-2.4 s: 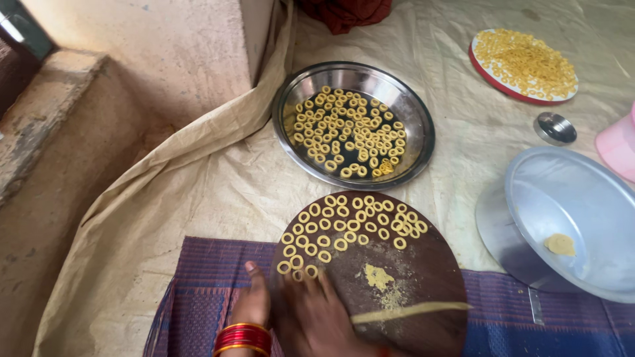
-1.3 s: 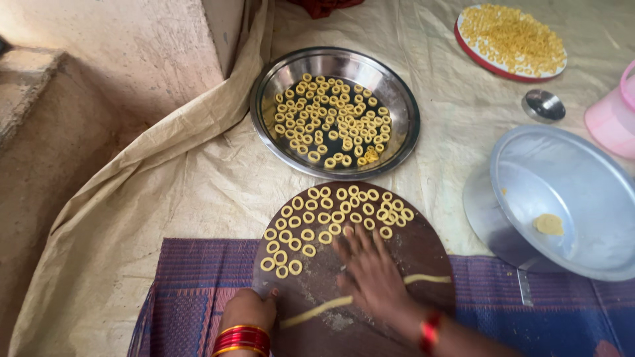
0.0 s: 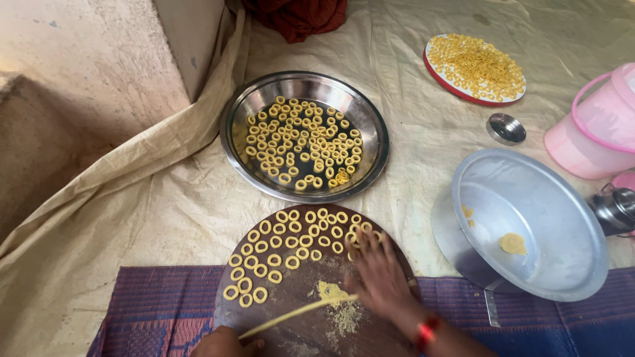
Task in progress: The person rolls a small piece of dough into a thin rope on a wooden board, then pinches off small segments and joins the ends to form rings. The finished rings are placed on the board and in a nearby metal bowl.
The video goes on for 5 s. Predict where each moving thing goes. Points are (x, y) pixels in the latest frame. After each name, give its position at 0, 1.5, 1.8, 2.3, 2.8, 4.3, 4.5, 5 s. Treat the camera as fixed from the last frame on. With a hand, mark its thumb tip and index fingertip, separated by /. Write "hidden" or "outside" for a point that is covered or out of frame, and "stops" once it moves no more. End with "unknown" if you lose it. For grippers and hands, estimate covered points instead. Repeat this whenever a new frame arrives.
thin dough rope: (322, 303) (335, 343) (345, 342) (335, 340) (339, 315) (340, 342) (337, 356) (339, 351)
left hand: (259, 346)/(231, 343) (257, 326)/(229, 343) (246, 309)/(229, 336) (169, 284)/(174, 302) (171, 284)/(149, 300) (188, 320)/(179, 299) (203, 323)/(186, 307) (251, 355)/(250, 346)
right hand: (349, 282)/(352, 244) (401, 319)/(399, 270) outside/(309, 313) outside/(235, 324) (227, 349)/(222, 315) outside/(282, 308) (311, 350)/(323, 296) (402, 322)/(404, 306)

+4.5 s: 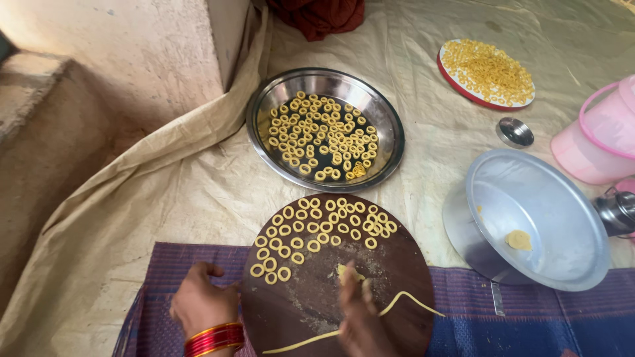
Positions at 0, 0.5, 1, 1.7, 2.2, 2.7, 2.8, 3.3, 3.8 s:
thin dough rope: (359, 323) (358, 322) (366, 319) (368, 309) (400, 289) (360, 292) (360, 293) (365, 318) (394, 290)
left hand: (235, 289)/(219, 275) (277, 321)/(276, 314) (286, 328)/(287, 325) (322, 336)/(325, 332) (330, 326)/(336, 323) (330, 329)/(333, 329) (332, 328)/(336, 327) (328, 308)/(331, 302) (337, 312)/(338, 301)
right hand: (335, 316)/(346, 268) (418, 298)/(419, 283) (421, 300)/(424, 294) (418, 283)/(412, 269) (355, 322)/(348, 310) (362, 300)/(358, 287) (362, 299)/(360, 285) (353, 325)/(349, 310) (355, 314)/(347, 309)

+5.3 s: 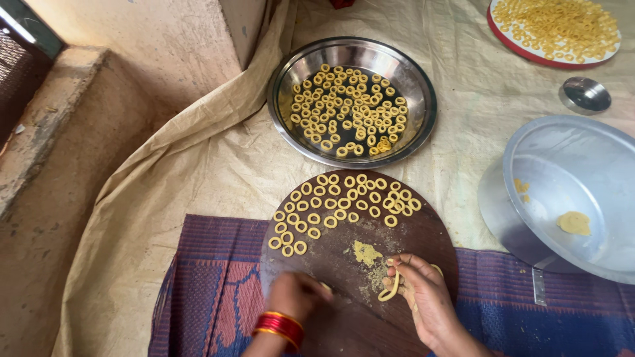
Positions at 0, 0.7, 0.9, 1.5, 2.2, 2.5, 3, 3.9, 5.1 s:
thin dough rope: (393, 290) (392, 294) (382, 295) (406, 277) (382, 276) (379, 297) (372, 299) (396, 294) (397, 298)
small dough ring: (324, 289) (272, 260) stops
small dough ring: hidden hidden hidden hidden hidden hidden (354, 281) (358, 297) (283, 267)
left hand: (323, 294)/(322, 291) (262, 261)/(266, 258) (285, 263)/(289, 254) (344, 287)/(348, 279) (350, 305)/(356, 300) (342, 287)/(346, 279) (350, 294)/(352, 281) (352, 298)/(355, 298) (277, 268)/(280, 266)
right hand: (399, 263)/(391, 261) (394, 269)/(386, 267) (379, 277)/(371, 275) (361, 300)/(356, 279) (377, 284)/(372, 270) (363, 306)/(359, 291) (365, 298)/(359, 292) (393, 273)/(385, 271) (392, 276)/(383, 273)

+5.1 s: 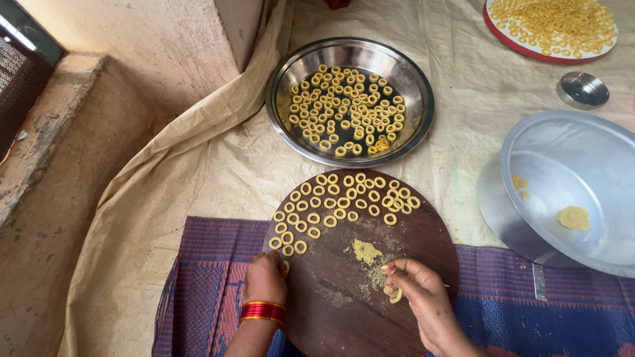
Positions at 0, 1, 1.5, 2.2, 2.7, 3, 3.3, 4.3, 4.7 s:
thin dough rope: (397, 296) (369, 279) (375, 275) (355, 292) (358, 294) (367, 300) (387, 296) stops
small dough ring: hidden hidden hidden hidden hidden (358, 279) (356, 283) (295, 274) (276, 272)
left hand: (278, 268)/(280, 265) (341, 283)/(338, 275) (352, 306)/(359, 304) (342, 281)/(347, 274) (351, 291)/(354, 282) (353, 295)/(354, 279) (351, 295)/(355, 286) (288, 279)/(285, 279) (266, 274)/(268, 272)
right hand: (391, 274)/(383, 271) (370, 290)/(363, 280) (379, 278)/(372, 266) (361, 305)/(357, 294) (361, 304)/(358, 297) (364, 298)/(357, 295) (384, 281)/(375, 281) (392, 275)/(382, 275) (390, 275)/(380, 275)

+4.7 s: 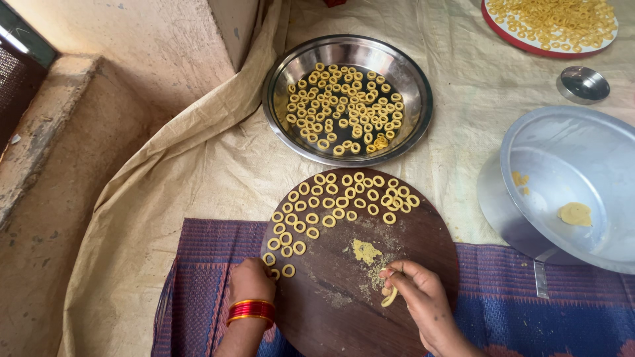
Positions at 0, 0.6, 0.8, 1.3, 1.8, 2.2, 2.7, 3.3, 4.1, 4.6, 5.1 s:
thin dough rope: (390, 297) (392, 295) (388, 302) (366, 305) (359, 303) (361, 289) (369, 298) (395, 302) (399, 302) stops
small dough ring: (274, 274) (270, 295) stops
small dough ring: hidden hidden hidden hidden hidden hidden (356, 279) (359, 286) (364, 315) (307, 273) (305, 278)
left hand: (266, 275)/(267, 272) (260, 290)/(262, 287) (260, 300)/(258, 295) (355, 299)/(350, 312) (351, 300)/(355, 309) (347, 290)/(355, 287) (354, 291)/(355, 280) (355, 297)/(358, 290) (363, 320)/(357, 317) (294, 277)/(301, 273) (259, 278)/(257, 274)
right hand: (390, 275)/(380, 275) (391, 273)/(381, 270) (388, 280)/(384, 274) (363, 316)/(367, 301) (368, 309)/(360, 297) (370, 301)/(362, 288) (371, 299)/(366, 290) (391, 282)/(381, 280) (397, 278)/(386, 278) (397, 277)/(386, 278) (400, 274)/(389, 272)

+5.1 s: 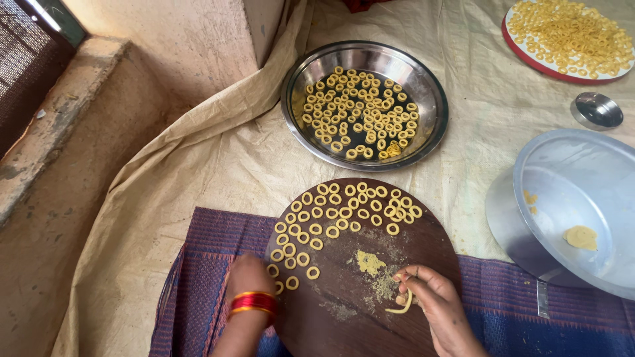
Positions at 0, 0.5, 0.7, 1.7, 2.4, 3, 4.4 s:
thin dough rope: (405, 307) (404, 303) (400, 297) (372, 301) (379, 293) (371, 302) (407, 299)
small dough ring: hidden hidden hidden hidden hidden (361, 286) (375, 320)
left hand: (264, 274)/(262, 270) (271, 312)/(269, 303) (270, 314)/(268, 306) (359, 307)/(367, 307) (370, 319)/(374, 312) (360, 296)/(360, 287) (374, 326)/(374, 322)
right hand: (407, 281)/(395, 278) (406, 282)/(395, 277) (404, 288)/(393, 279) (379, 305)/(370, 293) (389, 291)/(383, 280) (376, 311)/(371, 301) (409, 282)/(401, 278)

